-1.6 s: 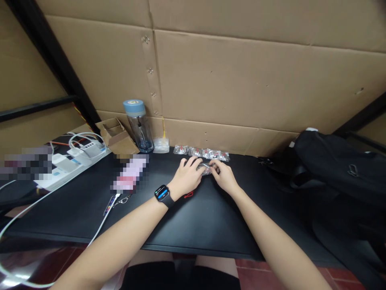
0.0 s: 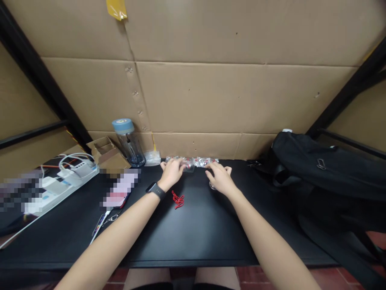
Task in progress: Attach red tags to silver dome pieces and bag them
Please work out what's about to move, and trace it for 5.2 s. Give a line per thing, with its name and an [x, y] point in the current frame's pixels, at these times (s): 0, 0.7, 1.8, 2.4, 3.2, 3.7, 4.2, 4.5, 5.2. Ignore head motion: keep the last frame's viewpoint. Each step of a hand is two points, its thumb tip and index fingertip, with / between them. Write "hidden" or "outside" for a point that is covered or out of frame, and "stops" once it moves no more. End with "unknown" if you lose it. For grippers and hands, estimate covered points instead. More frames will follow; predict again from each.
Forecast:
clear bag filled with silver domes: [186, 166] [182, 164] [171, 160] stops
silver dome piece: hidden [214, 183] [197, 175] [192, 175] [192, 175] [191, 175] [191, 177] [195, 185] [195, 186]
red tag: hidden hidden [183, 177] [193, 177] [194, 178] [193, 177] [194, 177] [196, 183] [200, 187]
left hand: [186, 164]/[186, 163] [188, 169]/[186, 169] [185, 176]/[183, 178] [190, 176]/[191, 176] [191, 177]/[192, 176] [190, 177]/[191, 177] [189, 175]/[191, 175] [194, 189]/[195, 184] [175, 189]/[173, 188]
right hand: [208, 170]/[206, 169] [215, 188]/[211, 178] [200, 183]/[198, 171] [193, 186]/[196, 170] [193, 185]/[196, 170] [192, 186]/[196, 172] [195, 179]/[194, 182] [198, 182]/[197, 184] [215, 188]/[209, 178]

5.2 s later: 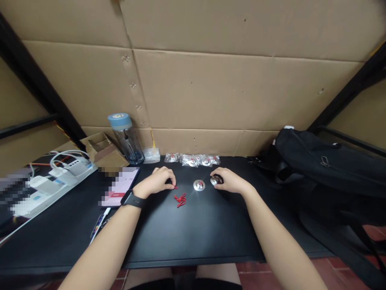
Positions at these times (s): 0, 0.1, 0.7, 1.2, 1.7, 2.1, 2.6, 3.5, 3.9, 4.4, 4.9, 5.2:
silver dome piece: [199, 185] [199, 185] [199, 185] [199, 185] [199, 185] [199, 185] [199, 185] [198, 172] [196, 172] [194, 176] stops
silver dome piece: [214, 180] [214, 180] [203, 172] [195, 174] [194, 174] [193, 173] [193, 181] [189, 178] [190, 172] [193, 176] stops
red tag: [201, 185] [201, 185] [201, 185] hidden hidden hidden hidden [202, 172] [199, 173] [198, 175] stops
red tag: [176, 187] [176, 187] [189, 176] [193, 175] [193, 175] [195, 174] [196, 180] [186, 176] [186, 172] [190, 176] stops
left hand: [175, 188]/[174, 187] [177, 185]/[175, 186] [189, 175]/[188, 176] [193, 175]/[193, 176] [191, 176]/[193, 175] [191, 175]/[192, 174] [195, 181]/[197, 177] [186, 176]/[188, 179] [187, 174]/[187, 174] [190, 177]/[191, 176] stops
right hand: [217, 186]/[210, 176] [217, 186]/[211, 178] [205, 179]/[202, 167] [194, 183]/[196, 170] [194, 184]/[196, 171] [197, 178]/[197, 174] [199, 181]/[198, 181] [202, 173]/[201, 175] [200, 174]/[199, 175] [196, 176]/[197, 176] [194, 183]/[193, 170] [196, 179]/[194, 169]

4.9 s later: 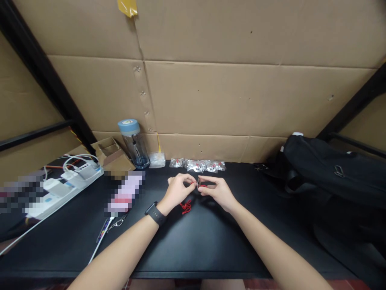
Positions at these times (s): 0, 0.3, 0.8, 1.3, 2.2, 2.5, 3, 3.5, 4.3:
silver dome piece: [199, 184] [200, 185] [202, 183] [204, 181] [214, 173] [215, 177] [213, 189] [211, 192] [199, 188]
silver dome piece: [197, 184] [199, 185] [201, 183] [203, 181] [212, 173] [213, 176] [211, 190] [209, 193] [198, 190]
red tag: [203, 184] [203, 185] [206, 184] [208, 183] [219, 174] [220, 177] [216, 187] [213, 191] hidden
red tag: [195, 184] [196, 184] [197, 184] [200, 183] [209, 175] [211, 179] hidden hidden hidden
small clear plastic bag: hidden hidden hidden [157, 166] [192, 175] [198, 182] [198, 183] stops
left hand: [195, 184]/[196, 184] [196, 185]/[198, 185] [188, 178]/[188, 178] [160, 176]/[162, 173] [193, 182]/[192, 183] [198, 193]/[201, 190] [198, 197]/[204, 195] [197, 200]/[204, 198] [195, 203]/[204, 200]
right hand: [199, 189]/[199, 176] [202, 185]/[200, 175] [200, 190]/[200, 175] [202, 188]/[202, 174] [212, 179]/[212, 166] [213, 183]/[212, 170] [210, 196]/[210, 190] [208, 197]/[207, 191] [201, 187]/[205, 182]

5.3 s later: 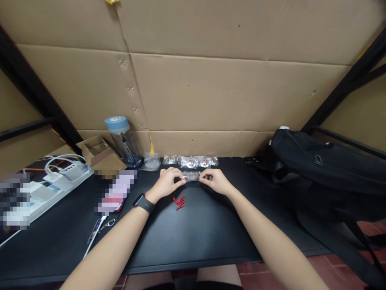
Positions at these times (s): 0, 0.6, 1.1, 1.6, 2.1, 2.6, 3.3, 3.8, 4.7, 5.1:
small clear plastic bag: [191, 176] [192, 180] [190, 177] [168, 163] stops
silver dome piece: hidden hidden hidden hidden [213, 180] [210, 182] [196, 178] [192, 178] stops
red tag: hidden hidden hidden hidden hidden [185, 198] [187, 182] [192, 180] stops
left hand: [186, 182]/[184, 183] [187, 179]/[192, 178] [187, 181]/[190, 176] [174, 161]/[174, 163] [181, 166]/[180, 166] [186, 194]/[184, 197] [188, 182]/[188, 181] [188, 179]/[189, 179] stops
right hand: [200, 180]/[200, 181] [201, 180]/[193, 178] [196, 178]/[191, 177] [208, 174]/[203, 169] [216, 186]/[210, 176] [213, 188]/[206, 179] [197, 187]/[195, 173] [195, 188]/[195, 172] [191, 189]/[192, 173] [192, 182]/[192, 178]

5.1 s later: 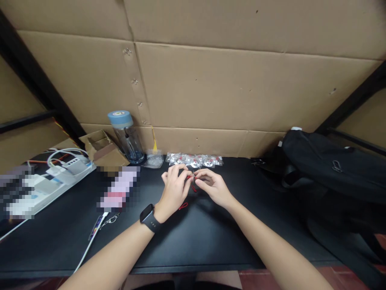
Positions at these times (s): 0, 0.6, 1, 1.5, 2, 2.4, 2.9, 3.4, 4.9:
silver dome piece: [194, 178] [194, 187] [205, 193] [204, 198] stops
silver dome piece: hidden hidden [215, 186] [214, 184] [210, 178] [201, 178] [199, 179] [197, 179] [201, 182]
red tag: [195, 178] [197, 185] [208, 192] [205, 196] stops
red tag: hidden hidden [195, 191] [193, 187] [194, 183] [195, 182] [197, 180] [195, 180] [202, 178]
left hand: [190, 178]/[192, 177] [197, 188]/[198, 181] [194, 191]/[198, 187] [193, 189]/[192, 187] [192, 182]/[192, 183] [196, 182]/[196, 183] [195, 180]/[195, 179] [192, 180]/[195, 178] [187, 193]/[182, 195]
right hand: [197, 183]/[196, 178] [201, 184]/[201, 185] [209, 191]/[209, 192] [218, 191]/[211, 182] [214, 185]/[208, 177] [202, 187]/[201, 173] [199, 189]/[200, 173] [196, 190]/[198, 175] [216, 189]/[210, 177]

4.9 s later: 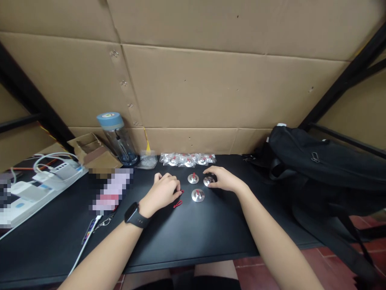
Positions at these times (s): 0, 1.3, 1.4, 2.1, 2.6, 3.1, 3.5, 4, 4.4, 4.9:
silver dome piece: [198, 195] [198, 195] [198, 195] [198, 195] [198, 195] [198, 195] [197, 195] [195, 190] [190, 174] [187, 176]
silver dome piece: [207, 180] [190, 174] [189, 175] [188, 174] [188, 182] [186, 185] [187, 189] [186, 187] [186, 175] [185, 176]
red tag: [198, 192] hidden hidden hidden hidden hidden [199, 192] [196, 186] [193, 174] [189, 176]
red tag: [182, 192] [186, 174] [186, 175] [187, 175] [191, 181] [189, 184] [186, 189] [185, 181] [184, 174] [183, 176]
left hand: [181, 191]/[177, 193] [186, 176]/[187, 177] [186, 175]/[188, 177] [185, 176]/[186, 176] [180, 171]/[185, 170] [188, 187]/[191, 183] [186, 188]/[189, 186] [185, 184]/[186, 188] [183, 173]/[184, 175] [184, 176]/[186, 177]
right hand: [209, 186]/[203, 175] [192, 183]/[191, 172] [190, 184]/[190, 172] [189, 183]/[192, 173] [192, 183]/[192, 185] [191, 184]/[192, 185] [202, 195]/[198, 196] [199, 187]/[196, 190] [194, 174]/[193, 175] [189, 178]/[187, 168]

